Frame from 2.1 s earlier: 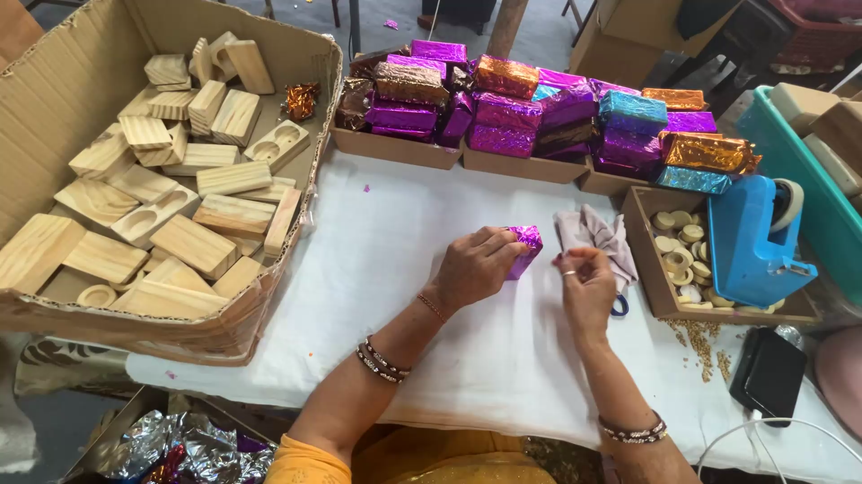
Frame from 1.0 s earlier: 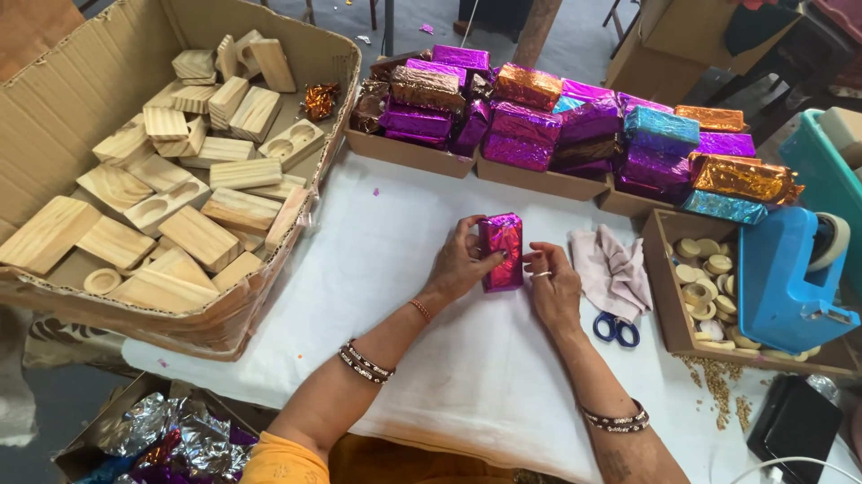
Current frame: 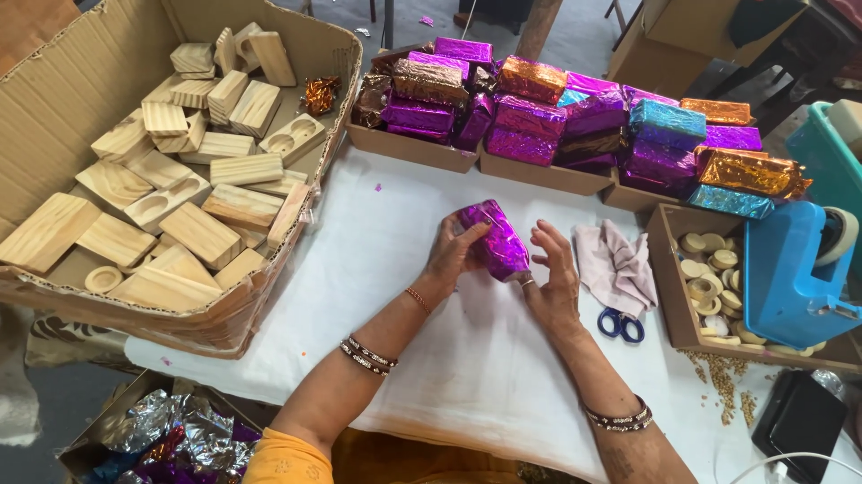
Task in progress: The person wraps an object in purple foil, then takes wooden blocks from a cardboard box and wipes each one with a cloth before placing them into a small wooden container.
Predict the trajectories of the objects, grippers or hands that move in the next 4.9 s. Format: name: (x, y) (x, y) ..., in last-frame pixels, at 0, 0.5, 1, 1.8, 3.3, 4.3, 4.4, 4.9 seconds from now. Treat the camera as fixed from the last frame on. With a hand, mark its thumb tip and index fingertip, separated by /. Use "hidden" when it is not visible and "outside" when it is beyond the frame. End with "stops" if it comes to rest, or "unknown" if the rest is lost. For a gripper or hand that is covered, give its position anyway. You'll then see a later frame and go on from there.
purple foil-wrapped block: (496, 241) (522, 249) (517, 252) (518, 256) (522, 259) (519, 254) (523, 251) (526, 256)
left hand: (484, 224)/(470, 212) (488, 222)/(486, 208) (513, 255)/(503, 235) (517, 261)/(515, 251) (528, 274)/(518, 253) (525, 259)/(526, 238) (525, 260)/(525, 247) (521, 261)/(523, 253)
right hand: (517, 271)/(535, 228) (527, 263)/(549, 235) (519, 265)/(540, 235) (536, 263)/(533, 254) (533, 264)/(539, 254) (534, 257)/(532, 247) (535, 257)/(532, 248) (557, 258)/(559, 254)

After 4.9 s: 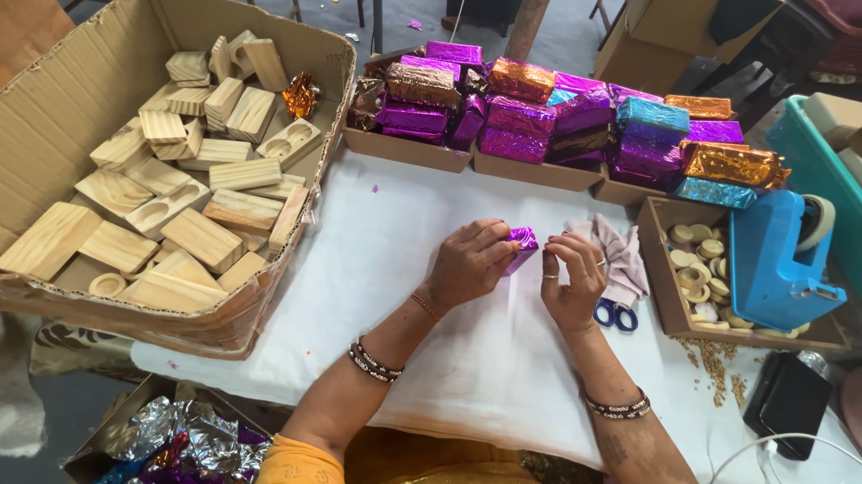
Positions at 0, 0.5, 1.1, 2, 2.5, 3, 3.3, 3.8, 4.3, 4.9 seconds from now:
right hand: (548, 249)/(550, 245) (701, 262)/(702, 262) (835, 277)/(833, 280) (818, 278)/(819, 274) (808, 292)/(818, 292) (806, 290)/(813, 294) (809, 289)/(813, 294) (801, 294)/(808, 295) (802, 294)/(809, 296) (801, 303)/(809, 297)

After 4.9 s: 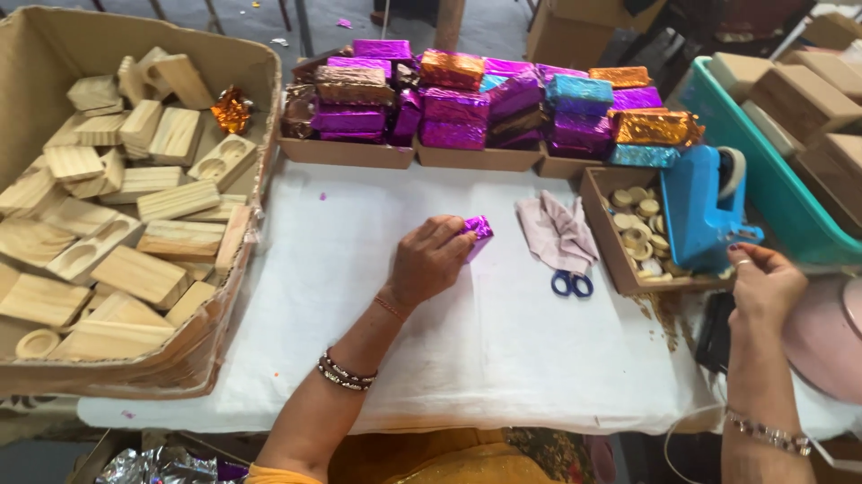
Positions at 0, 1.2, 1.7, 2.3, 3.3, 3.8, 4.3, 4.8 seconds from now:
purple foil-wrapped block: (475, 235) (479, 235) (482, 236) (478, 236) (458, 229) (445, 225) (435, 218) (415, 165)
left hand: (474, 243)/(471, 237) (479, 248)/(477, 242) (480, 249)/(482, 242) (474, 243)/(475, 233) (462, 242)/(449, 196) (444, 228)/(419, 186) (435, 222)/(399, 194) (408, 162)/(385, 160)
right hand: (732, 250)/(739, 244) (501, 241)/(498, 237) (503, 242)/(505, 232) (502, 247)/(509, 234) (495, 236)/(493, 218) (468, 266)/(466, 234) (468, 265)/(469, 233) (471, 259)/(471, 246)

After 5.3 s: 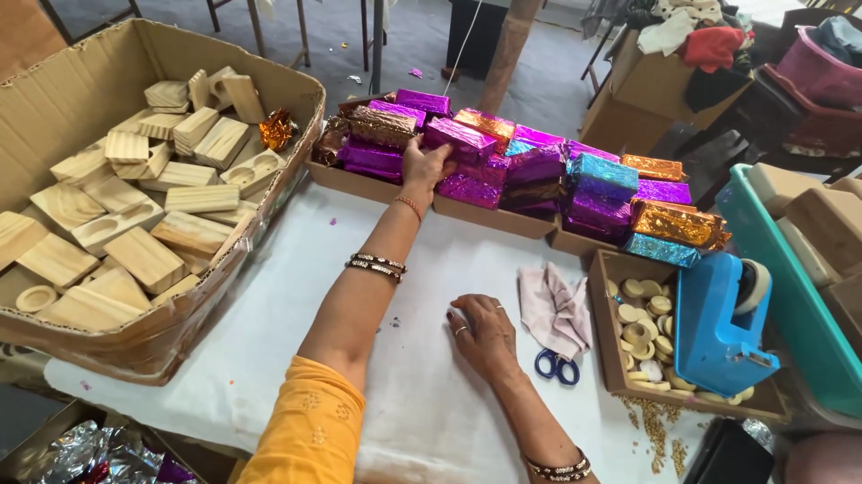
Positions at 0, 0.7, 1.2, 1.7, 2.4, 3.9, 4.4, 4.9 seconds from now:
purple foil-wrapped block: (459, 140) (477, 142) stops
wooden block with two round holes: (190, 238) (190, 238) (190, 238) (190, 238) (190, 238) (411, 229) (419, 264) (426, 273)
flat wooden lid: (194, 229) (194, 229) (194, 229) (194, 229) (194, 229) (194, 229) (194, 229) (454, 296)
left hand: (450, 142)/(429, 134) (490, 199)/(482, 171) (433, 316)/(432, 283) (334, 407)/(343, 353) (187, 187)/(179, 153) (400, 215)/(412, 192) (415, 260)/(411, 233) (418, 248)/(419, 241)
right hand: (454, 316)/(455, 305) (452, 318)/(453, 308) (500, 296)/(507, 288) (507, 300)/(527, 279) (513, 303)/(527, 293) (511, 309)/(524, 300) (495, 305)/(507, 296) (446, 332)/(463, 295)

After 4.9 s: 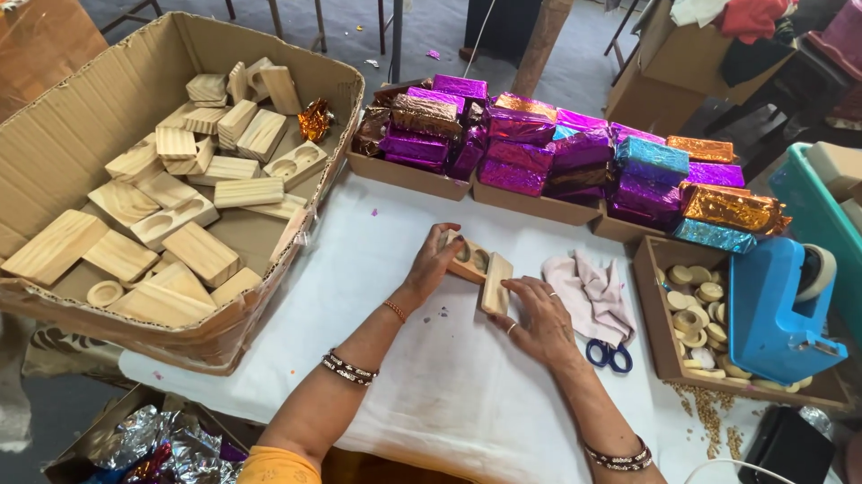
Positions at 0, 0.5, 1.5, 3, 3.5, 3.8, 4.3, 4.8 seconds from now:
wooden block with two round holes: (469, 261) (492, 291) (513, 299) (504, 305) (507, 308) stops
flat wooden lid: (496, 284) (507, 284) (514, 292) (503, 299) (508, 301) stops
pale pink cloth: (590, 296) (590, 296) (544, 263) (525, 289) (525, 278) (540, 280) (537, 275) (489, 296)
left hand: (460, 236)/(458, 229) (498, 299)/(496, 282) (510, 322)/(504, 282) (508, 325)/(499, 296) (512, 330)/(498, 301) (511, 327)/(500, 303) (510, 331)/(497, 301) (509, 329)/(506, 300)
right hand: (490, 319)/(506, 282) (500, 314)/(521, 270) (554, 281)/(557, 278) (535, 290)/(543, 279) (549, 282)/(551, 281) (551, 285)/(567, 266) (558, 276)/(557, 281) (504, 302)/(505, 281)

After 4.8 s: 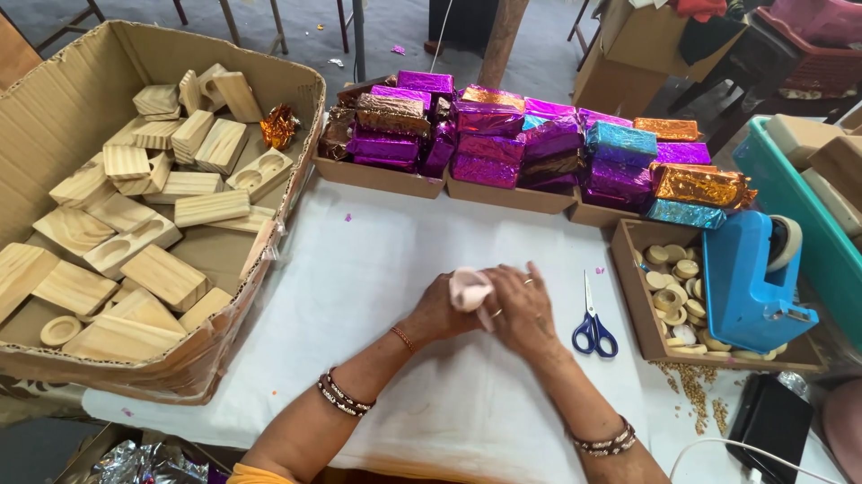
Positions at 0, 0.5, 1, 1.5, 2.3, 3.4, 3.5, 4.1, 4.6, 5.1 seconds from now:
wooden block with two round holes: (494, 299) (493, 297) (501, 296) (490, 284) hidden (508, 295) (493, 295) (503, 283) (493, 283) (529, 277)
flat wooden lid: (495, 291) (493, 289) (503, 287) (490, 276) hidden (508, 285) (495, 288) (503, 275) (493, 275) (532, 270)
pale pink cloth: (471, 290) (523, 279) (534, 257) (518, 269) (486, 275) (545, 258) (516, 263) (540, 256) (515, 260) (468, 274)
left hand: (493, 322)/(488, 293) (500, 312)/(489, 278) (497, 307)/(487, 277) (482, 304)/(473, 260) (491, 318)/(487, 282) (502, 320)/(490, 277) (504, 312)/(488, 283) (496, 309)/(485, 272) (493, 299)/(481, 277) (488, 316)/(482, 294)
right hand: (486, 295)/(485, 274) (527, 276)/(532, 271) (544, 261)/(543, 265) (519, 318)/(520, 245) (488, 292)/(489, 266) (546, 266)/(554, 259) (506, 284)/(527, 269) (536, 263)/(546, 260) (520, 271)/(520, 254) (480, 316)/(476, 270)

